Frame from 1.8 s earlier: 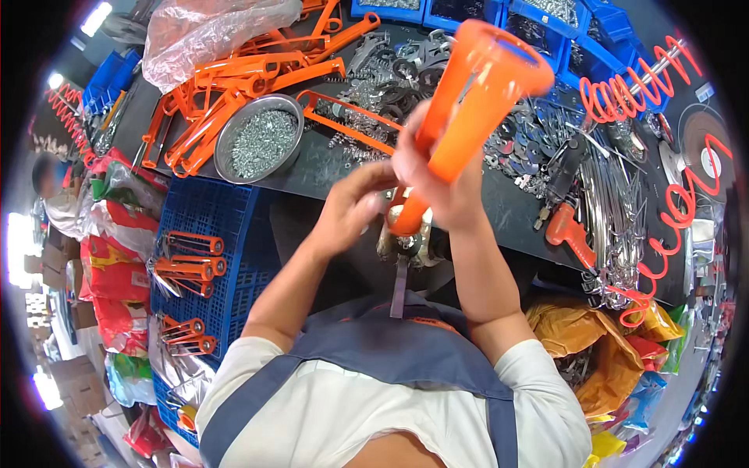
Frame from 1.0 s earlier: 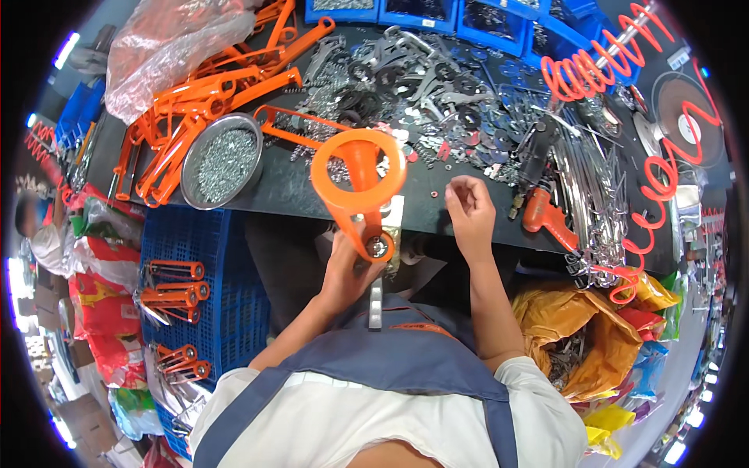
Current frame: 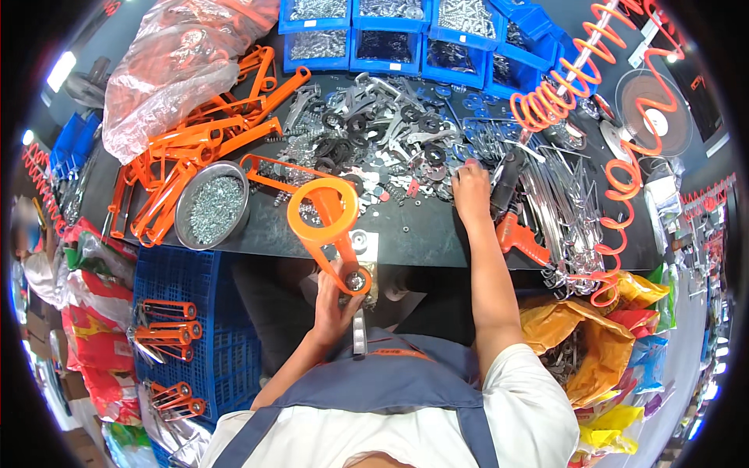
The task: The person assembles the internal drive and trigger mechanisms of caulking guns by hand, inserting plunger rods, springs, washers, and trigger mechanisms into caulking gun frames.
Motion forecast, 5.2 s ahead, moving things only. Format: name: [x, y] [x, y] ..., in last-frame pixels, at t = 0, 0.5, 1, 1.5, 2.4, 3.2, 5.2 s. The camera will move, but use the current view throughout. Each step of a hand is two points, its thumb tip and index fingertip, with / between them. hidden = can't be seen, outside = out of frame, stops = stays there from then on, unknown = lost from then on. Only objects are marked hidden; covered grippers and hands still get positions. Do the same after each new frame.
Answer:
orange caulking gun with silver handle: [339, 248] [350, 242] [352, 255] [347, 257] [335, 231] [335, 231] [361, 290]
round metal plunger disc: [472, 164] [386, 254] [360, 280] stops
orange pneumatic screwdriver: [514, 235] [514, 235] [514, 235] [514, 235] [514, 235] [557, 245] [419, 276]
left hand: [361, 295]/[343, 261] [367, 293]/[344, 262] [367, 299]/[352, 275] [366, 300]/[357, 278] [236, 215]/[239, 200] [229, 248]/[243, 250] [364, 307]/[365, 294]
right hand: [454, 180]/[459, 174] [397, 259]/[395, 252] [380, 287]/[368, 281] [379, 296]/[372, 288] [403, 285]/[394, 273] [544, 260]/[540, 238] [423, 310]/[413, 293]

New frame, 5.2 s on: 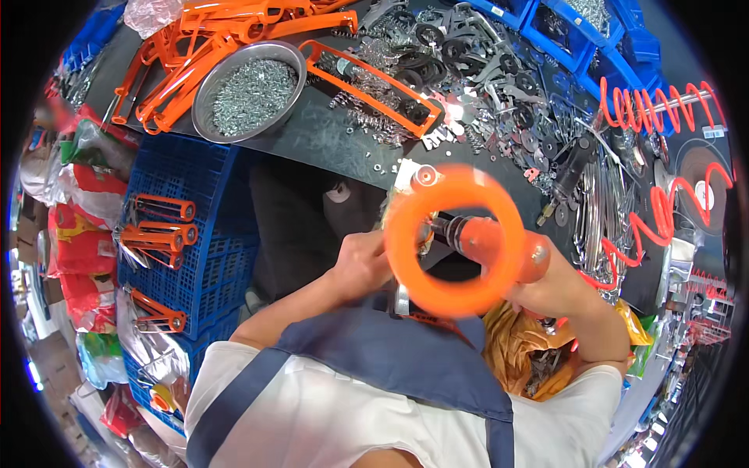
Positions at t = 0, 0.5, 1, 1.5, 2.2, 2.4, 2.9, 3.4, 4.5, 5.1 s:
orange caulking gun with silver handle: [427, 240] [433, 211] [438, 208] [439, 206] [439, 206] [439, 206] [439, 206] [457, 206] [427, 194] [394, 195]
orange pneumatic screwdriver: [501, 248] [489, 212] [468, 226] [526, 284] [500, 284] [494, 287] [515, 293] [482, 246] [565, 231] [583, 250]
left hand: [408, 254]/[417, 241] [410, 250]/[410, 245] [410, 247]/[405, 246] [353, 234]/[367, 233] [362, 238]/[374, 241] [363, 238]/[372, 247] [374, 234]/[380, 234] [422, 245]/[413, 207] [378, 189]/[378, 112] [422, 217]/[414, 193]
right hand: [490, 286]/[484, 263] [493, 250]/[487, 238] [494, 247]/[480, 240] [503, 318]/[497, 294] [474, 317]/[466, 288] [468, 319]/[459, 289] [490, 322]/[484, 293] [488, 276]/[479, 253] [571, 249]/[574, 232] [356, 252]/[353, 257]

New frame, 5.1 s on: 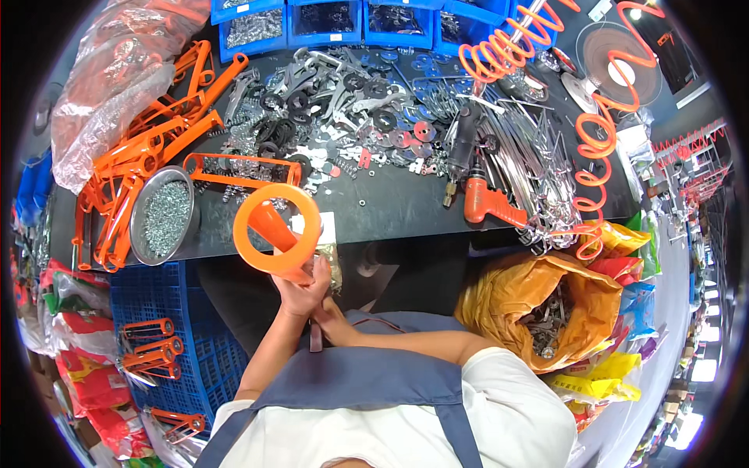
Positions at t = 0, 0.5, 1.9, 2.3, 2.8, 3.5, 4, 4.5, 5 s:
orange caulking gun with silver handle: [290, 252] [266, 281] [306, 232] [311, 232] [296, 233] [313, 227] [317, 217] [323, 217] [306, 217]
black pneumatic driver: [461, 145] [461, 145] [461, 145] [456, 129] [444, 137] [417, 134] outside [262, 18] [430, 29]
left hand: [321, 258]/[303, 243] [279, 318]/[294, 261] [327, 268]/[321, 244] [329, 269]/[325, 245] [314, 269]/[314, 226] [333, 262]/[325, 229] [333, 259]/[328, 233] [333, 260]/[329, 238] [332, 251]/[323, 233]
right hand: [303, 309]/[305, 313] [335, 300]/[337, 287] [307, 215]/[301, 195] [447, 138]/[463, 120] [431, 153]/[417, 118] [373, 154]/[384, 126] [195, 83]/[196, 18] [197, 131]/[187, 86] [392, 44]/[403, 31]

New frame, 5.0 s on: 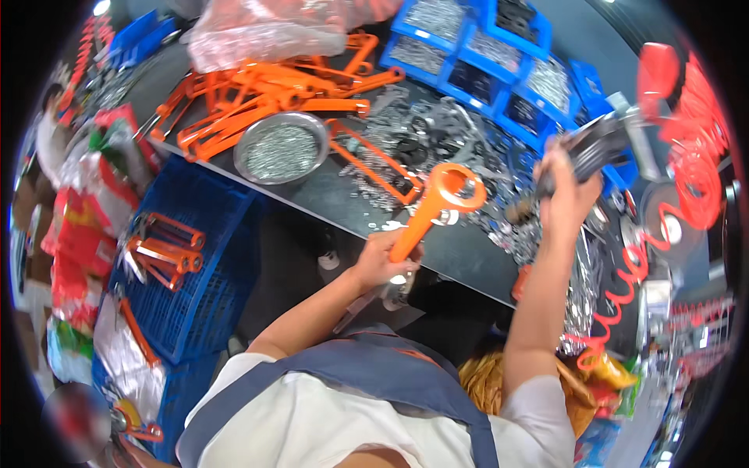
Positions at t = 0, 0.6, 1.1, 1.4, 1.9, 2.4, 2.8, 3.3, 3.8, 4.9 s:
orange caulking gun with silver handle: [418, 228] [310, 203] [204, 211] [183, 221] [171, 222] stops
black pneumatic driver: [579, 158] hidden hidden hidden hidden [541, 244] stops
silver handle and trigger assembly: hidden hidden hidden hidden hidden hidden hidden [427, 114] [446, 111] [339, 262]
left hand: [420, 265]/[422, 247] [267, 193]/[319, 173] [195, 216]/[200, 190] [172, 235]/[177, 215] [262, 173]/[271, 166] [433, 145]/[424, 129] [441, 118]/[431, 109] [439, 134]/[428, 122] [446, 100]/[443, 88] [367, 254]/[368, 224]
right hand: [555, 153]/[562, 148] [415, 264]/[412, 218] [380, 265]/[373, 248] [355, 284]/[347, 274] [376, 288]/[369, 275] [420, 313]/[414, 303] [432, 318]/[426, 308] [419, 324]/[414, 312] [463, 297]/[464, 285] [463, 224]/[464, 221]

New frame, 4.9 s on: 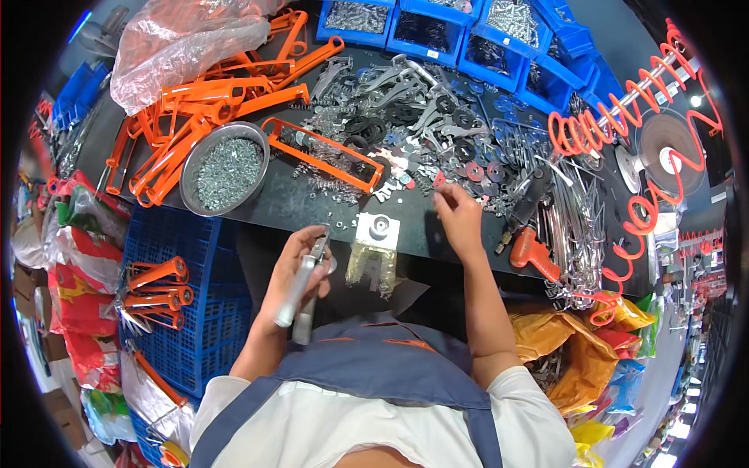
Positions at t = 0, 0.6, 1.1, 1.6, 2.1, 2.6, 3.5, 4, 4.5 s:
silver handle and trigger assembly: [304, 281] [290, 295] [288, 289] [282, 252] [293, 221] [293, 229] [297, 228] [301, 216] [287, 269]
small metal spring: hidden hidden hidden hidden hidden hidden hidden [415, 133] [433, 164]
left hand: [329, 264]/[323, 230] [318, 265]/[321, 264] [309, 263]/[317, 263] [307, 228]/[309, 226] [308, 199]/[310, 194] [309, 214]/[311, 209] [311, 207]/[314, 203] [314, 190]/[317, 187] [307, 240]/[313, 242]
right hand: [432, 195]/[433, 190] [354, 201]/[352, 194] [347, 147]/[346, 138] [412, 150]/[411, 138] [419, 90]/[414, 77] [411, 42]/[430, 36] [418, 31]/[425, 29] [402, 131]/[407, 123] [425, 169]/[428, 154]

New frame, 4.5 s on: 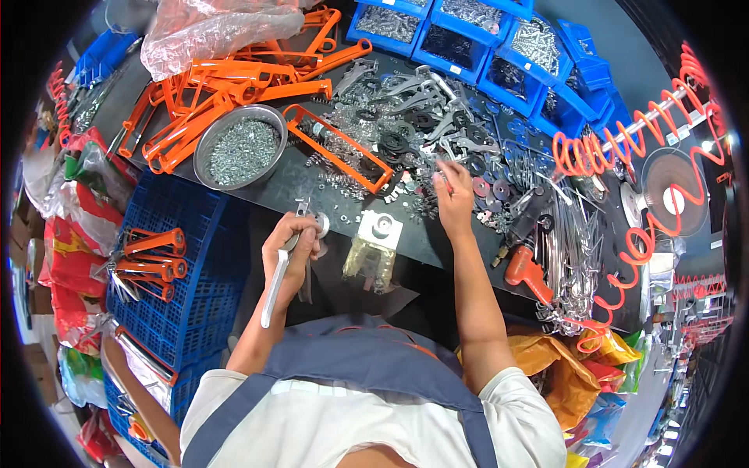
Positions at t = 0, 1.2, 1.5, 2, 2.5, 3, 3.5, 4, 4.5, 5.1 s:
silver handle and trigger assembly: [288, 252] [321, 271] [353, 263] [348, 264] [327, 258] [315, 267] [324, 263] [315, 259] [325, 263] [334, 275]
small metal spring: [442, 173] [461, 203] [396, 245] [357, 244] [332, 242] hidden hidden hidden hidden hidden
small metal drive plate: hidden hidden hidden hidden hidden [439, 146] [382, 225] [316, 238] [323, 239] [345, 255]
left hand: [312, 226]/[317, 229] [322, 255]/[321, 228] [356, 259]/[349, 231] [353, 257]/[346, 237] [330, 249]/[323, 236] [312, 245]/[313, 232] [319, 236]/[317, 225] [314, 240]/[311, 235] [320, 243]/[318, 235] [335, 245]/[335, 239]
right hand: [434, 176]/[438, 163] [462, 203]/[464, 200] [405, 244]/[411, 237] [364, 253]/[366, 244] [343, 258]/[343, 244] [444, 156]/[442, 153] [386, 224]/[385, 218] [329, 250]/[326, 242] [339, 262]/[328, 242] [357, 269]/[350, 252]

